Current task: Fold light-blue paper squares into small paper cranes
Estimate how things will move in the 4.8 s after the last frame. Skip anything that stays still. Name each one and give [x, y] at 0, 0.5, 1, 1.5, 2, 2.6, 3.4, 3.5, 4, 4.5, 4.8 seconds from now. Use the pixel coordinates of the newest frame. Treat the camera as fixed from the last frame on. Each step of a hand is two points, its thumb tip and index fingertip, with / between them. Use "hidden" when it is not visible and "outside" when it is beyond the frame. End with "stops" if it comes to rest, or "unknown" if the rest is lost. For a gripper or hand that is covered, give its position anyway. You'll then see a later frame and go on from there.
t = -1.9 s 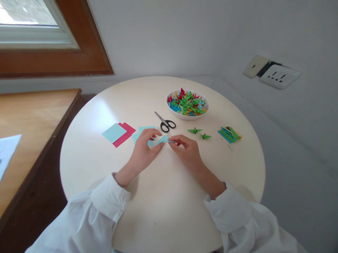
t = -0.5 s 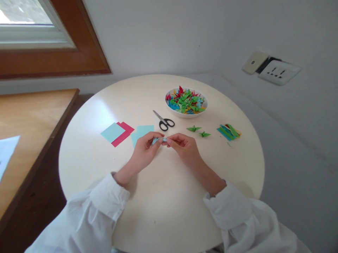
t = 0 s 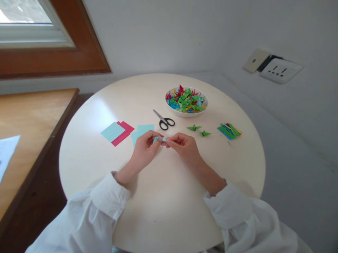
left hand: [163, 138]/[163, 139] [163, 138]/[162, 139] [163, 137]/[162, 139] [162, 138]/[162, 138] [162, 139]/[162, 138] [161, 137]/[161, 136] [160, 138]/[160, 137] [160, 138]/[161, 137] [164, 139]/[164, 138] [162, 141]/[169, 136] [163, 141]/[170, 137]

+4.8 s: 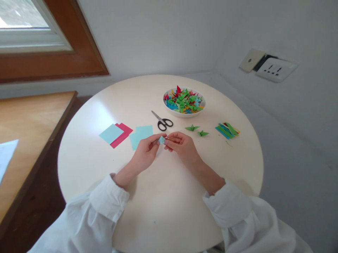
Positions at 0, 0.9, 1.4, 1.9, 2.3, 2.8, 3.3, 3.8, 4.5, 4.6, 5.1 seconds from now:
left hand: [161, 142]/[168, 138] [162, 141]/[166, 135] [164, 139]/[161, 135] [159, 141]/[164, 140] [158, 141]/[162, 142] [158, 142]/[162, 145] [164, 139]/[162, 139] [166, 140]/[163, 138] [161, 138]/[160, 135] [160, 137]/[159, 135] [158, 133]/[158, 133]
right hand: [163, 141]/[168, 139] [163, 144]/[161, 142] [166, 139]/[165, 140] [166, 140]/[165, 141] [164, 141]/[164, 142] [165, 142]/[166, 145] [165, 140]/[165, 140] [164, 140]/[165, 139] [167, 141]/[165, 136] stops

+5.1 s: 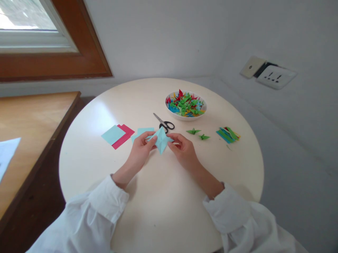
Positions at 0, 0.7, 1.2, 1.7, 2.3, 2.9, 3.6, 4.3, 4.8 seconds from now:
light-blue folded origami paper: [162, 139] [164, 137] [163, 138] [163, 138] [162, 141] [163, 145] [164, 148] [165, 152] [164, 151]
left hand: [160, 136]/[160, 135] [158, 136]/[159, 135] [158, 136]/[160, 134] [159, 136]/[159, 134] [160, 138]/[155, 133] [164, 141]/[158, 137] [166, 143]/[162, 142] [168, 146]/[166, 146] [168, 146]/[167, 149]
right hand: [168, 143]/[166, 137] [171, 139]/[170, 136] [171, 141]/[169, 137] [172, 141]/[168, 139] [170, 142]/[166, 139] [167, 143]/[168, 132] [165, 144]/[172, 131] stops

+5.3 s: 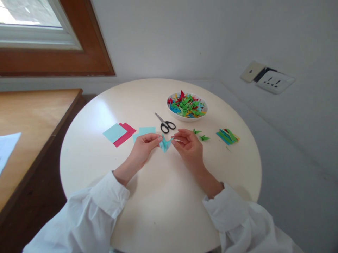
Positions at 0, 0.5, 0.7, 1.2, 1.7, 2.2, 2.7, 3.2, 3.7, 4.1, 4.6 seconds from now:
light-blue folded origami paper: [165, 145] [165, 142] [167, 141] [168, 142] [166, 138] [168, 137] [168, 139] stops
left hand: [164, 140]/[163, 140] [164, 138]/[164, 137] [167, 141]/[166, 137] [167, 142]/[166, 139] [165, 140]/[153, 137] [164, 143]/[166, 141] [164, 145]/[167, 144] [163, 145]/[163, 145] [163, 146]/[162, 144] [163, 145]/[162, 140] [164, 146]/[164, 139]
right hand: [172, 142]/[179, 132] [167, 144]/[167, 139] [168, 143]/[168, 140] [169, 144]/[172, 137] [171, 144]/[168, 141] stops

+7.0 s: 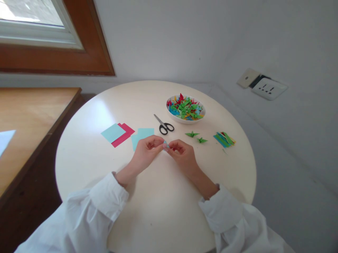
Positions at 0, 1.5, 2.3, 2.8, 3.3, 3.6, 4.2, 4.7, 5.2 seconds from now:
right hand: [165, 148]/[167, 149] [166, 148]/[167, 142] [167, 148]/[168, 143] [167, 149]/[167, 143] [171, 147]/[169, 144] [172, 146]/[170, 146] [169, 145]/[168, 145] [168, 146]/[171, 145] [170, 145]/[168, 139]

